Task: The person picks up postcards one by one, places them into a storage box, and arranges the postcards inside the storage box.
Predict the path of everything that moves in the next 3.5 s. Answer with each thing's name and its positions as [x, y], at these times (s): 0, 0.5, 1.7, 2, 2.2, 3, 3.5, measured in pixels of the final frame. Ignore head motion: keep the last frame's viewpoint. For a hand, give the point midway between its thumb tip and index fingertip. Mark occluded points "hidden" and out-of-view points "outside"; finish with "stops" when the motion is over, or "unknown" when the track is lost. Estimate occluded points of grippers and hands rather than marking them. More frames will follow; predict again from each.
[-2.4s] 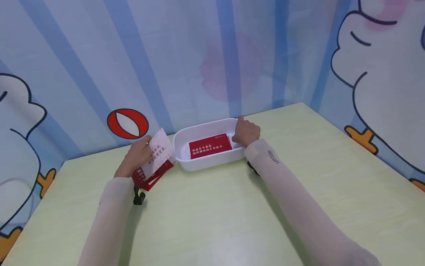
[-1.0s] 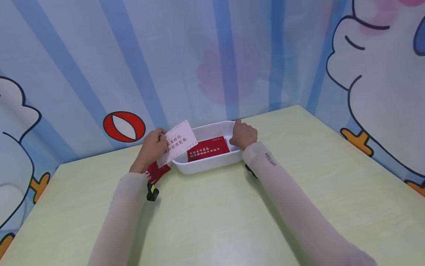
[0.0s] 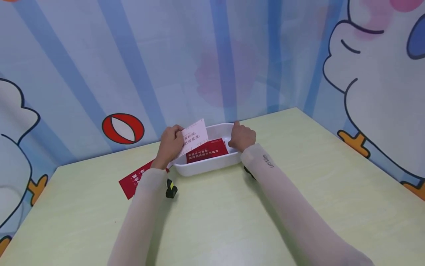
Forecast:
white postcard with red text: [188, 140] [196, 139] [203, 146] stops
left hand: [185, 132] [190, 131] [196, 136] [199, 136] [200, 138] [204, 143] [204, 145]

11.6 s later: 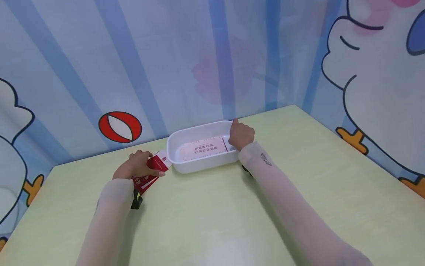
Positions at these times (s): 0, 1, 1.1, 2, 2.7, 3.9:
red postcard with bold lettering: [147, 171] [149, 168] [148, 168] [149, 164] [150, 164] [144, 159]
left hand: [161, 164] [163, 161] [163, 161] [164, 158] [165, 158] [152, 148]

